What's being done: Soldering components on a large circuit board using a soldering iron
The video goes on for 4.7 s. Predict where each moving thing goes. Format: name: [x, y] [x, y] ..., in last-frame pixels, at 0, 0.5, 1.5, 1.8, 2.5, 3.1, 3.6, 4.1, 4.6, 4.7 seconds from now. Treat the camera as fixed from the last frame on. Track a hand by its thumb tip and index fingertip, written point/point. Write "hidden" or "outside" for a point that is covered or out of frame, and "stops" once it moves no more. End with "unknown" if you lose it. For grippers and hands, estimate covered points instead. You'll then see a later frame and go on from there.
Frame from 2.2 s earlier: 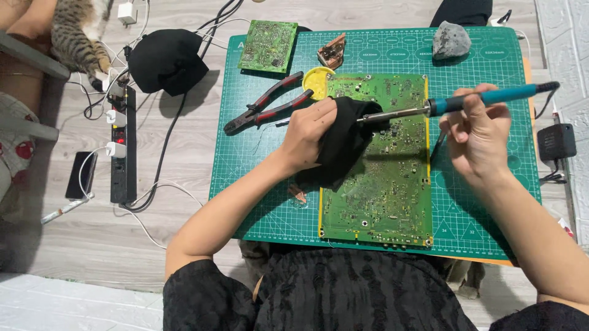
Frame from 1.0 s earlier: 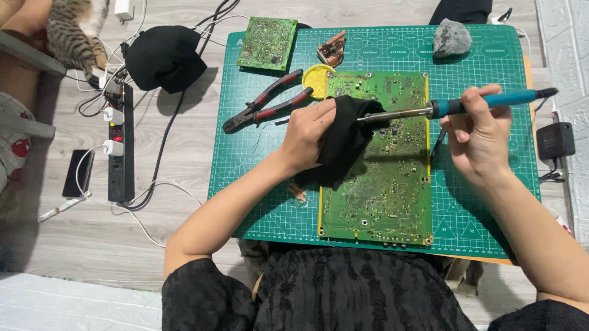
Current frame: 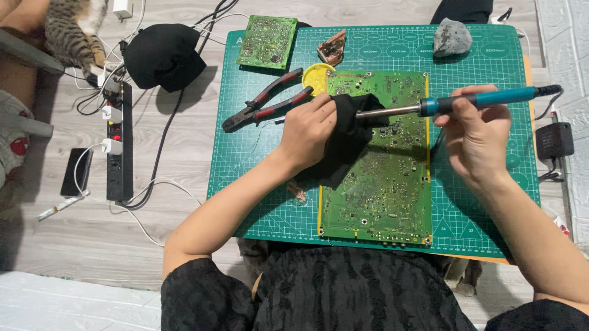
right hand: [459, 103]/[464, 95] [453, 109]/[462, 81] [458, 113]/[467, 90] [457, 114]/[468, 91] [457, 109]/[465, 89] [455, 107]/[465, 87] [455, 104]/[464, 87] stops

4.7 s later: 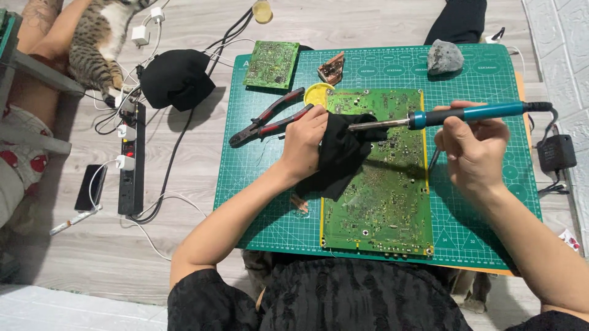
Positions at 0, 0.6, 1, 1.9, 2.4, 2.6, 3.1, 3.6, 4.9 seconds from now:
right hand: [449, 121]/[453, 106] [448, 121]/[452, 106] [448, 121]/[453, 105] [449, 120]/[451, 115] [449, 122]/[455, 119] [448, 121]/[454, 119] [449, 122]/[453, 117] [450, 117]/[455, 116] [447, 114]/[449, 104]

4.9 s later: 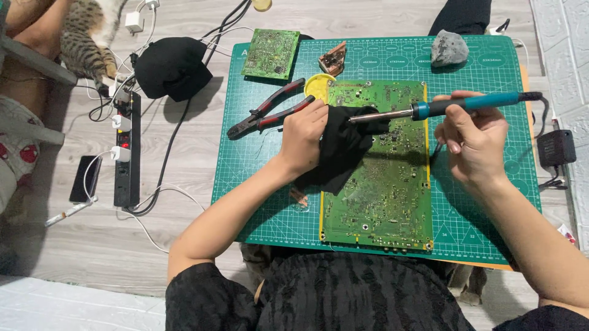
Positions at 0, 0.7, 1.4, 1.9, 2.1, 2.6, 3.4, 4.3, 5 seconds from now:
right hand: [452, 107]/[454, 96] [450, 112]/[456, 98] [452, 111]/[459, 102] [452, 110]/[461, 103] stops

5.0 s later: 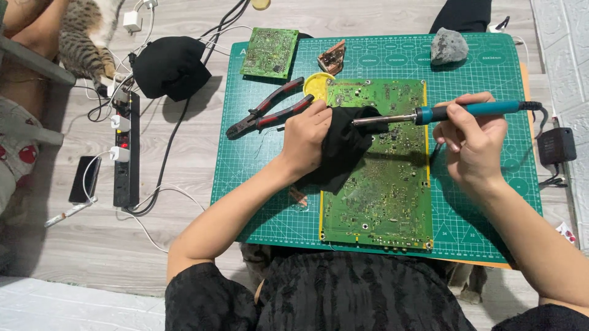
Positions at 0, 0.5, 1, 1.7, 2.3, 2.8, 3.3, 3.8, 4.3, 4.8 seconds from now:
left hand: [340, 127]/[333, 129] [338, 127]/[337, 124] [340, 125]/[343, 117] [340, 125]/[339, 122] [343, 128]/[342, 123] [343, 128]/[341, 125] [342, 126]/[343, 122] stops
right hand: [452, 109]/[462, 103] [443, 109]/[444, 107] stops

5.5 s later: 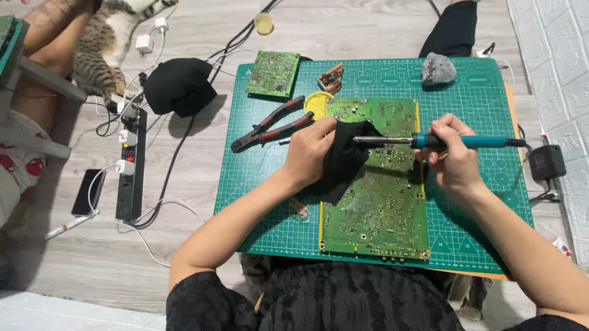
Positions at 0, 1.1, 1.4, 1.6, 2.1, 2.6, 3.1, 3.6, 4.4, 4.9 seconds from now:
right hand: [435, 125]/[438, 133] [430, 123]/[419, 144] [432, 125]/[423, 146] [432, 127]/[422, 147] [434, 130]/[426, 149] [435, 127]/[425, 147] [434, 126]/[422, 144] [435, 130]/[429, 159] stops

